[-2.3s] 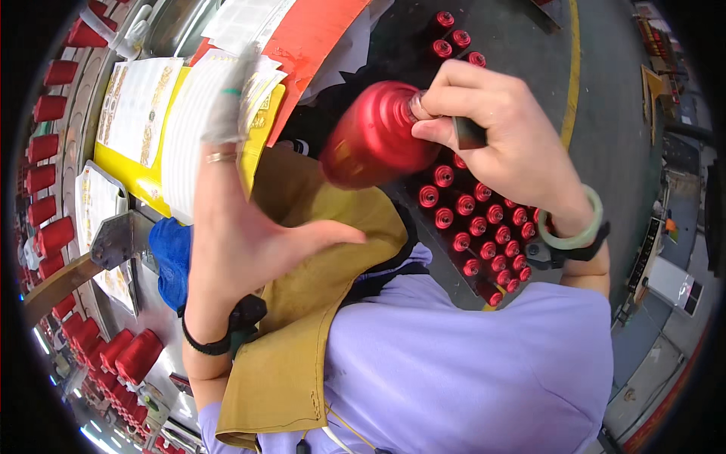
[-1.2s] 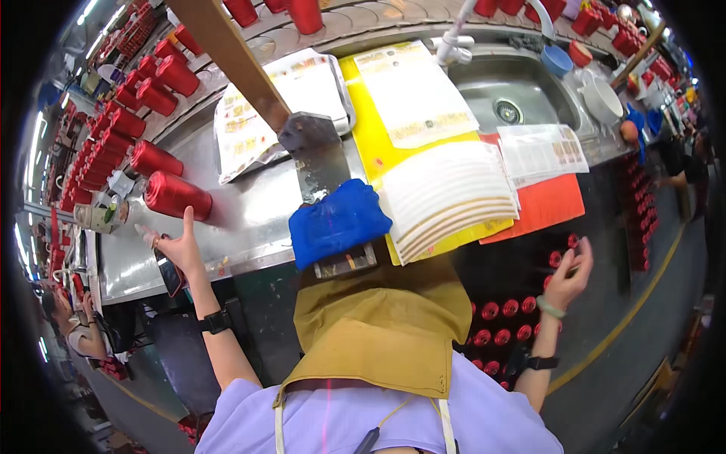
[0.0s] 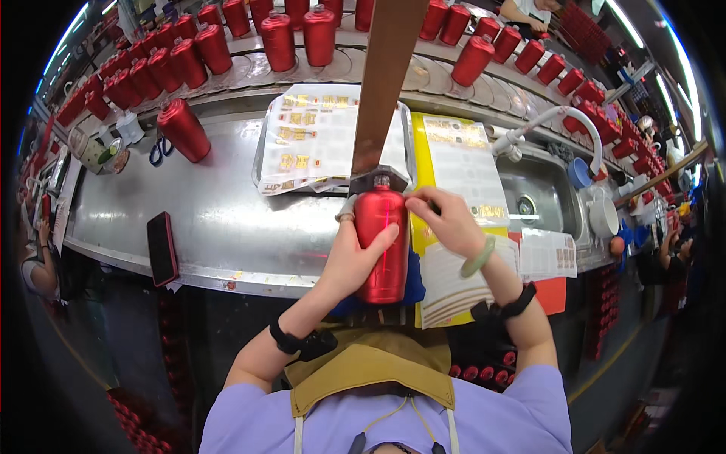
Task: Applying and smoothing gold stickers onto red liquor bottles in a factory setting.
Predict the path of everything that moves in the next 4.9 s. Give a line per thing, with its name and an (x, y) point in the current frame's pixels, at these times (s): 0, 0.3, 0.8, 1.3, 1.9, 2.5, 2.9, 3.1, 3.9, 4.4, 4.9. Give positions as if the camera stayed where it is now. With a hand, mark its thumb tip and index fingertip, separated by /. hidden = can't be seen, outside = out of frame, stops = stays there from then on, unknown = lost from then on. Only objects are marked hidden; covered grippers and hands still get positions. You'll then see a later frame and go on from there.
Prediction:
dark green scraper: hidden hidden hidden hidden hidden (500, 175) (523, 187) (518, 187) (497, 186) (415, 181) (419, 194)
gold character sticker: hidden hidden hidden hidden hidden (467, 186) (487, 202) (530, 197) (455, 191) (384, 226) (386, 235)
left hand: (396, 228)/(370, 203) (338, 182)/(309, 147) (358, 143)/(345, 127) (331, 132)/(324, 107) (562, 395)/(573, 334) (382, 222)/(372, 182) (381, 239)/(365, 208) (377, 239)/(360, 207) (359, 222)/(351, 201) (391, 243)/(358, 201) (398, 254)/(363, 206)
right hand: (406, 205)/(408, 198) (409, 141)/(397, 126) (391, 149)/(376, 133) (404, 141)/(421, 123) (430, 135)/(433, 140) (478, 167)/(473, 162) (506, 183)/(499, 174) (533, 181)/(530, 174) (474, 181)/(465, 167) (389, 191)/(387, 168) (380, 200)/(388, 190)

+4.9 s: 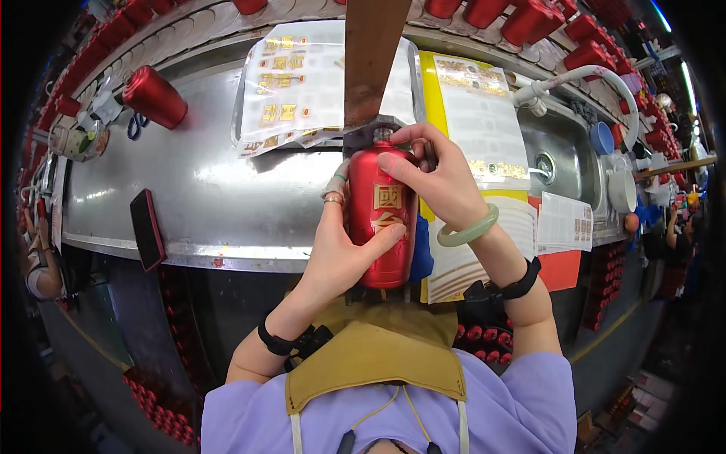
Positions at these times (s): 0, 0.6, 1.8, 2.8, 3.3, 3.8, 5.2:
dark green scraper: (429, 153) (427, 152) (432, 177) (438, 216) (438, 215) (443, 145) (441, 198)
left hand: (401, 227)/(360, 165) (401, 226)/(359, 166) (386, 200)/(350, 155) (383, 221)/(350, 167) (380, 210)/(352, 163) (403, 220)/(361, 163) (372, 209)/(348, 162)
right hand: (380, 161)/(390, 146) (378, 160)/(389, 144) (411, 157)/(417, 131) (396, 224)/(410, 178) (395, 227)/(409, 178) (448, 151)/(448, 106) (443, 199)/(451, 179)

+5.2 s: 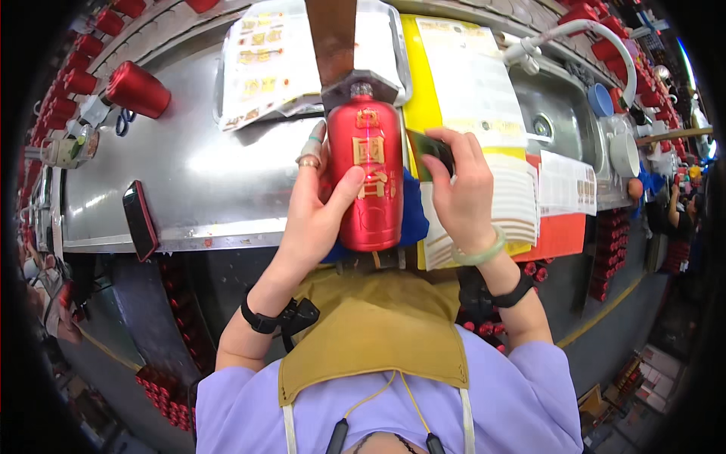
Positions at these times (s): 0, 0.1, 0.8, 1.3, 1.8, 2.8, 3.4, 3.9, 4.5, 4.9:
dark green scraper: (430, 154) (449, 152) (450, 117) (354, 84) (370, 203) (542, 114) hidden hidden (466, 211) (442, 203)
gold band sticker with green emblem: (488, 129) (488, 129) (488, 129) (488, 129) (488, 129) (488, 129) (483, 125) (491, 147) (374, 230) (372, 218)
left hand: (355, 168)/(329, 124) (361, 180)/(339, 119) (360, 155)/(373, 108) (227, 154)/(286, 107) (288, 152)/(324, 137) (388, 178)/(347, 134) (388, 181)/(339, 129) (331, 142)/(343, 100) (331, 221)/(333, 189) (340, 209)/(332, 175)
right hand: (433, 156)/(439, 134) (448, 152)/(457, 130) (456, 120)/(456, 90) (358, 109)/(347, 95) (395, 212)/(376, 213) (526, 101)/(525, 107) (498, 122)/(513, 113) (486, 111)/(500, 120) (420, 215)/(428, 216) (404, 204)/(407, 204)

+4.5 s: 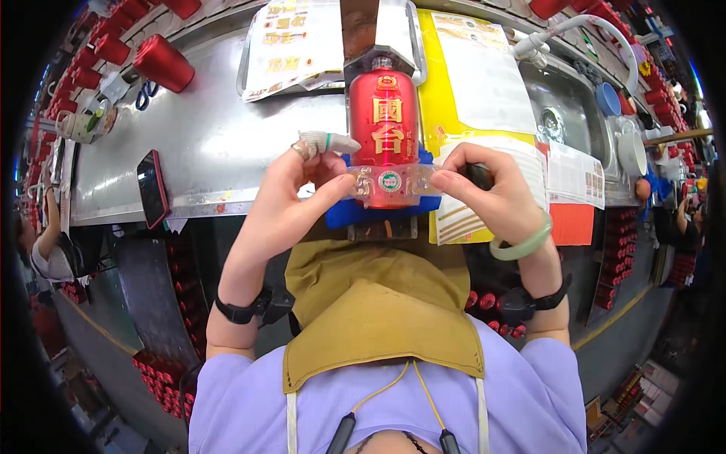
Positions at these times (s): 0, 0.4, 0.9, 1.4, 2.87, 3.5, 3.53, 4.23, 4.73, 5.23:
dark green scraper: (478, 176) (454, 175) (452, 178) (451, 177) (451, 178) (449, 178) (449, 178) (455, 172) (450, 179) (446, 188)
gold character sticker: (388, 118) (388, 118) (388, 118) (388, 118) (388, 118) (388, 118) (388, 118) (388, 118) (389, 119) (354, 116)
left hand: (348, 179)/(351, 150) (356, 172)/(349, 143) (356, 170)/(347, 144) (356, 171)/(347, 144) (356, 171)/(345, 145) (356, 174)/(345, 146) (356, 174)/(345, 146) (352, 170)/(343, 153) (383, 224)/(352, 165) (385, 210)/(365, 155)
right hand: (434, 178)/(441, 182) (418, 175)/(420, 177) (418, 171)/(416, 176) (418, 170)/(417, 176) (417, 170)/(415, 176) (416, 172)/(415, 178) (416, 172)/(416, 179) (459, 155)/(449, 139) (382, 207)/(423, 133) (389, 201)/(415, 137)

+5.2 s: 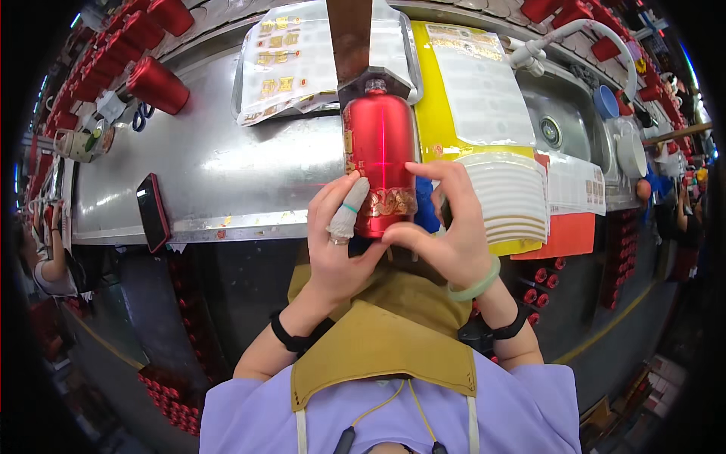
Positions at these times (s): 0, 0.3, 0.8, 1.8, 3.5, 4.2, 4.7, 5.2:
dark green scraper: (445, 212) (448, 198) (436, 200) (420, 213) (428, 205) (462, 153) (429, 161) (391, 171)
gold character sticker: (349, 145) (347, 146) (354, 146) (370, 145) hidden hidden hidden hidden
left hand: (385, 234)/(362, 182) (383, 228)/(358, 181) (376, 225)/(368, 190) (377, 218)/(333, 153) (381, 225)/(345, 154) (384, 223)/(389, 172) (384, 219)/(343, 165) (379, 224)/(334, 165)
right hand: (388, 227)/(412, 161) (406, 193)/(414, 158) (395, 198)/(410, 158) (431, 190)/(430, 174) (429, 189)/(430, 176) (456, 169)/(458, 141) (392, 211)/(382, 199) (401, 201)/(392, 195)

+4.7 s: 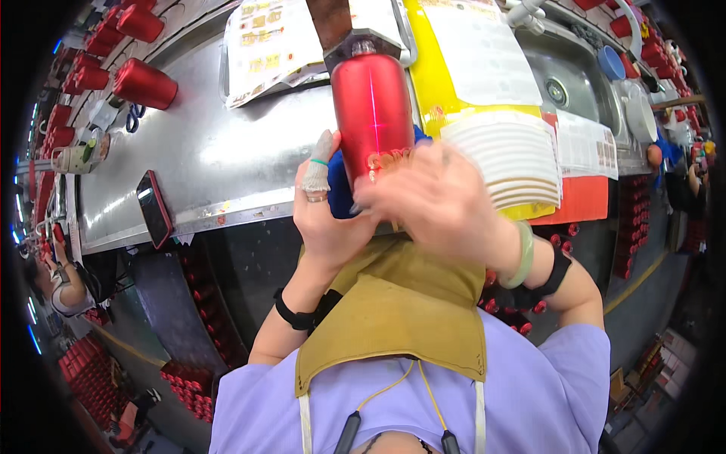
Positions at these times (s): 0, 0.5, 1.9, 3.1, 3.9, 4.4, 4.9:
dark green scraper: (426, 121) (384, 133) (392, 138) (395, 139) (434, 116) (455, 105) (470, 130)
gold band sticker with green emblem: (387, 160) (380, 169) (371, 167) (381, 167) stops
left hand: (385, 187)/(334, 134) (380, 193)/(326, 135) (366, 190)/(329, 144) (381, 195)/(325, 140) (373, 192)/(329, 133) (381, 197)/(346, 147) (399, 201)/(386, 163)
right hand: (389, 177)/(376, 165) (399, 166)/(387, 159) (418, 157)/(412, 139) (416, 152)/(406, 137) (388, 195)/(379, 191) (447, 112)/(459, 97) (471, 121)/(479, 109)

